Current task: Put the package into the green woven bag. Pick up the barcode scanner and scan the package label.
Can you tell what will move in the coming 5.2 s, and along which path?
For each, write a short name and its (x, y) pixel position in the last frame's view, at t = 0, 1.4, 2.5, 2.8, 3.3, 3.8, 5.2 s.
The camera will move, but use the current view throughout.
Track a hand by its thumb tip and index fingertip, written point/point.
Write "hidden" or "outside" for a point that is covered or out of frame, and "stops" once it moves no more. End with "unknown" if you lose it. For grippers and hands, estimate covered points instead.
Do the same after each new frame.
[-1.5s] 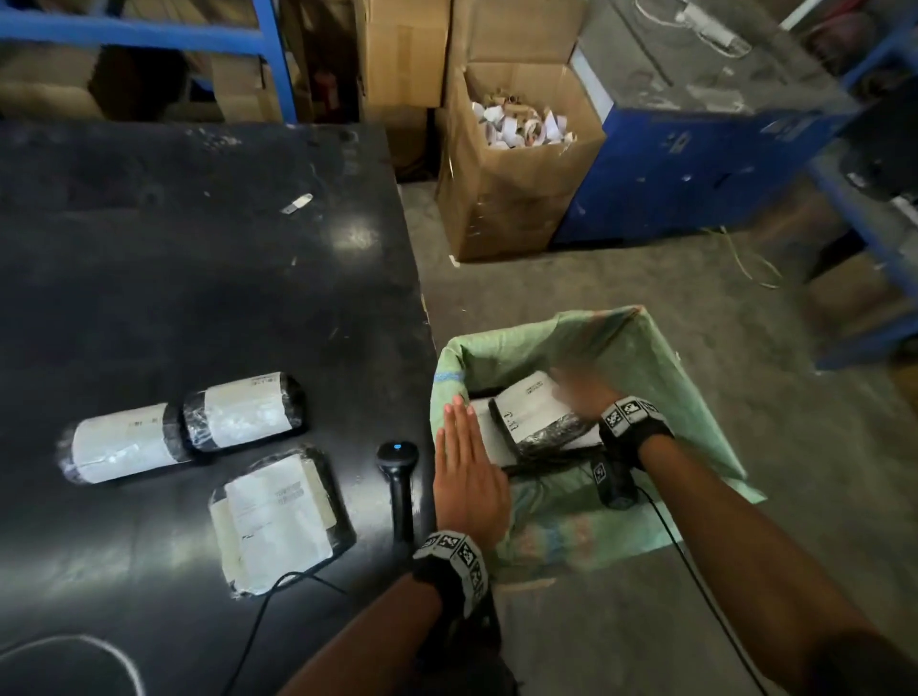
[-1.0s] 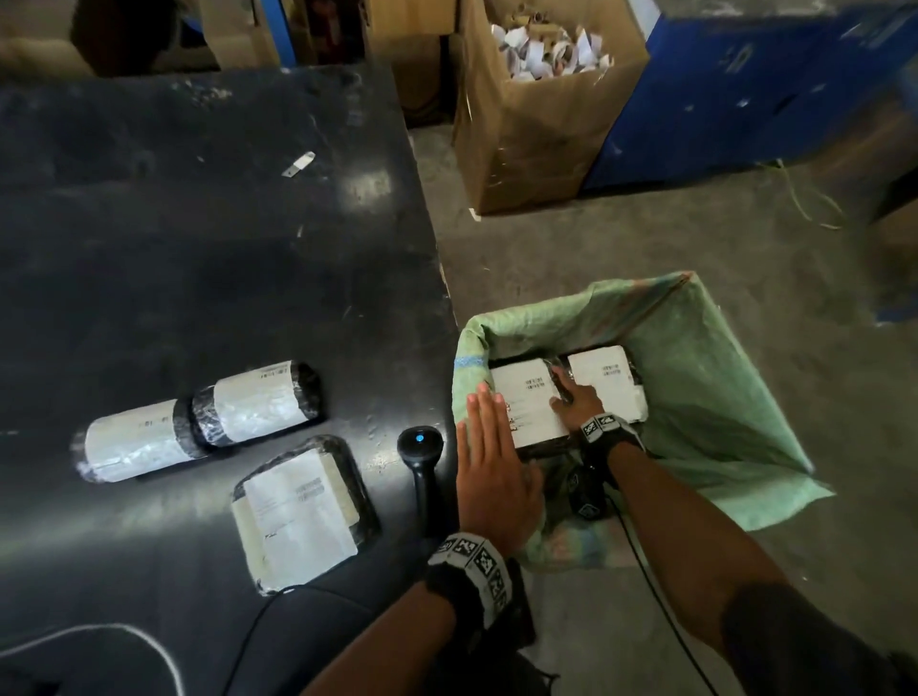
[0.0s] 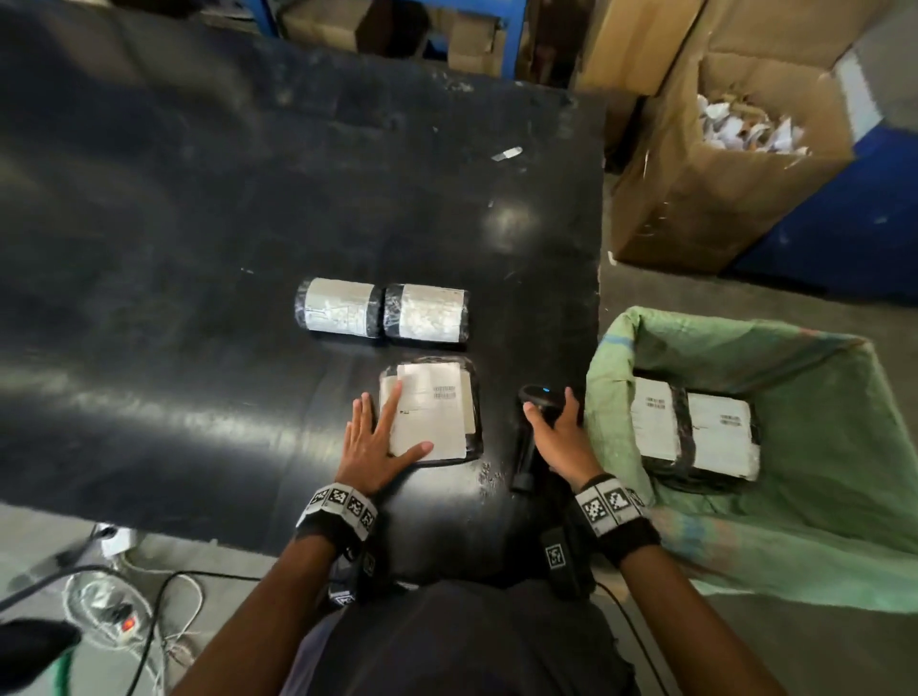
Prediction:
flat package with white label and beige edges: (430, 410) (449, 362) (431, 349) (424, 350) (463, 335) (566, 333) (728, 425)
black handheld barcode scanner: (532, 423) (555, 374) (539, 393) (521, 427) (516, 432) stops
left hand: (433, 443)/(395, 381) (439, 377)/(412, 325) (419, 365)/(380, 316) (415, 367)/(374, 313) (450, 350)/(415, 294) (550, 347)/(527, 284) (637, 412)/(625, 361)
right hand: (527, 403)/(567, 386) (580, 332)/(563, 316) (550, 355)/(544, 345) (526, 397)/(530, 392) (519, 345)/(533, 302) (610, 355)/(632, 308) (766, 432)/(767, 400)

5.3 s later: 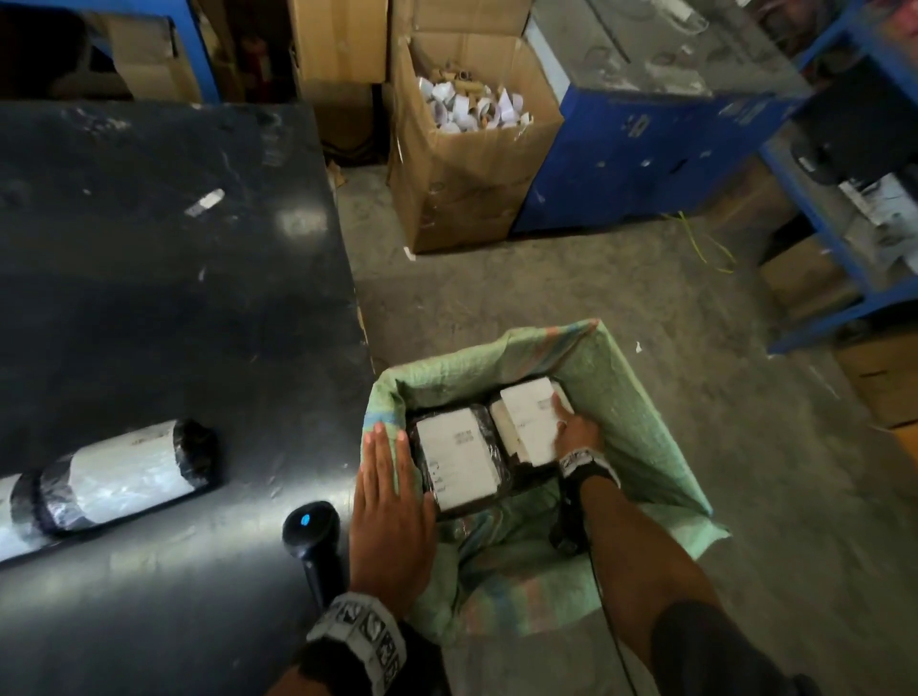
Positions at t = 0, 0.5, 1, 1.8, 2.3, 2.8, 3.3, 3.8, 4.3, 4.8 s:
cylindrical black package with white label: (17, 517) (17, 517) (17, 517) outside outside (4, 635) (32, 611) (52, 604) (59, 612) (208, 613)
black handheld barcode scanner: (317, 550) (317, 550) (317, 550) (324, 544) (222, 573) outside (187, 667) (238, 580) (301, 554) (297, 550)
left hand: (424, 495)/(396, 441) (403, 481)/(393, 428) (44, 515)/(28, 465) outside outside outside outside (54, 693)/outside outside outside/(113, 616)
right hand: (563, 426)/(554, 392) (566, 416)/(565, 393) (287, 461)/(300, 422) (281, 542)/(299, 502) (177, 574)/(157, 540) outside/(69, 648) outside/(120, 601) (212, 566)/(198, 530) (278, 539)/(289, 505) (261, 695)/(238, 551)

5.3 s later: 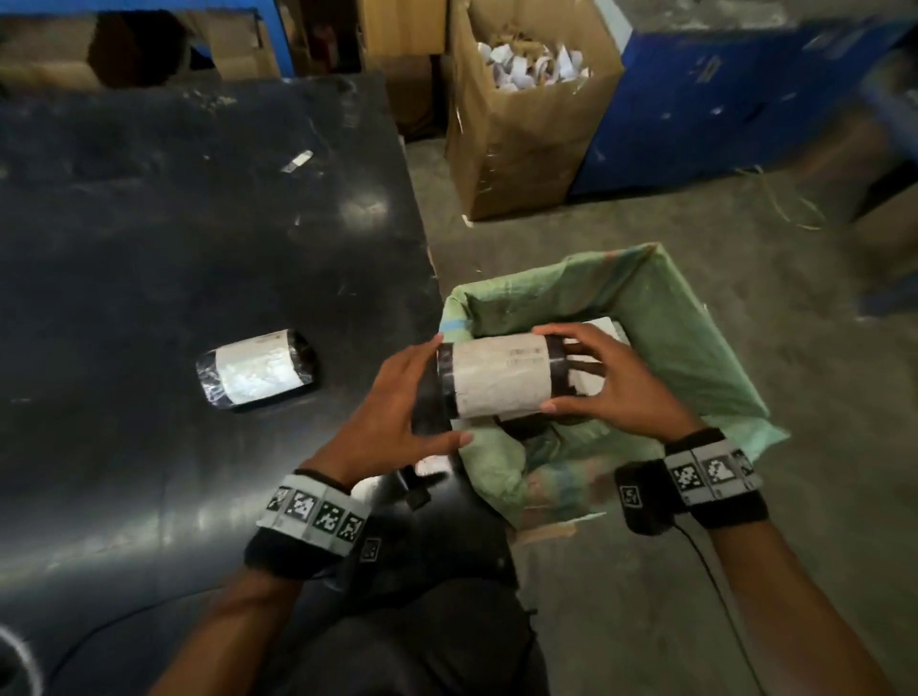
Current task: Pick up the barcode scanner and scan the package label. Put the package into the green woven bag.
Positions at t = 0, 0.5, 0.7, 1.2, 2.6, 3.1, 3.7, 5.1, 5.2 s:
cylindrical black package with white label: (503, 375) (526, 332) (512, 340) stops
cylindrical black package with white label: (255, 369) (255, 369) (255, 369) (255, 369) (255, 390) (260, 409) (253, 431) (486, 394) (547, 372)
black handheld barcode scanner: (413, 488) (413, 488) (413, 488) (413, 488) (373, 404) (384, 420) (395, 446) (391, 420) (391, 419)
left hand: (468, 433)/(440, 339) (508, 397)/(479, 346) (508, 399)/(482, 348) (370, 368)/(353, 325) (274, 425)/(213, 395) (277, 446)/(212, 416) (269, 471)/(202, 438) (466, 426)/(441, 358) (503, 386)/(474, 334)
right hand: (542, 408)/(539, 333) (555, 352)/(544, 305) (537, 361)/(532, 316) (455, 343)/(459, 301) (384, 362)/(363, 354) (399, 368)/(372, 360) (380, 403)/(390, 399) (516, 443)/(507, 356) (568, 419)/(563, 338)

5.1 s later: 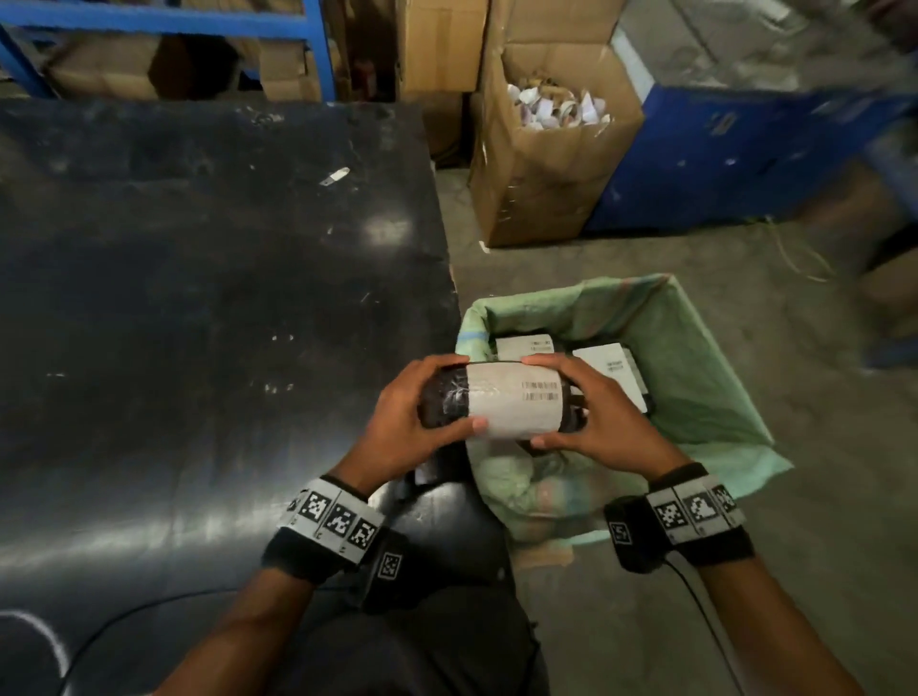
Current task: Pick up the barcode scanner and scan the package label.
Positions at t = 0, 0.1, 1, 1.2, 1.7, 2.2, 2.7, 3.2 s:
cylindrical black package with white label: (503, 399) (562, 384) (599, 350) (600, 342) stops
black handheld barcode scanner: (407, 421) (407, 420) (407, 420) (407, 420) (407, 420) (399, 427) (368, 293) (363, 280)
left hand: (485, 423)/(465, 359) (522, 390)/(496, 341) (523, 400)/(491, 346) (517, 392)/(489, 342) (285, 423)/(258, 387) (254, 467)/(235, 434) stops
right hand: (531, 445)/(528, 362) (582, 427)/(580, 351) (621, 360)/(610, 324) (603, 345)/(612, 302) (385, 386)/(412, 360) (403, 402)/(415, 389) (369, 267)/(379, 265) (360, 250)/(382, 251)

